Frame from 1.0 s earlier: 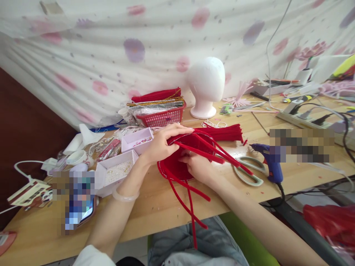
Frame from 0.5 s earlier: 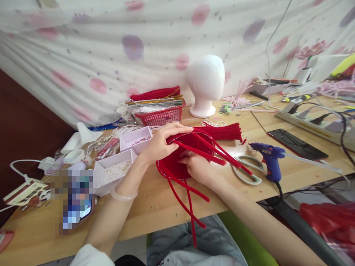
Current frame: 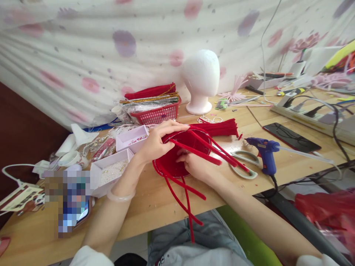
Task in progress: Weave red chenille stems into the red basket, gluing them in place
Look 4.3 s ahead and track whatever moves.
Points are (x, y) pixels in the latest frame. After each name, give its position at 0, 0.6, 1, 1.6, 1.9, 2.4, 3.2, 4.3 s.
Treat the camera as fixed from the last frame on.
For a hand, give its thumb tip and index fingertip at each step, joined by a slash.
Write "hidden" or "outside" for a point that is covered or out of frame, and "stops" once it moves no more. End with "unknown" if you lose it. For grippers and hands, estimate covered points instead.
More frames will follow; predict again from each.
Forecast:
right hand: (186, 161)/(174, 163) (187, 163)/(175, 165) (189, 165)/(176, 166) (188, 168)/(176, 170) (189, 169)/(177, 172) (189, 172)/(180, 168) (188, 184)/(178, 178) (188, 174)/(184, 175)

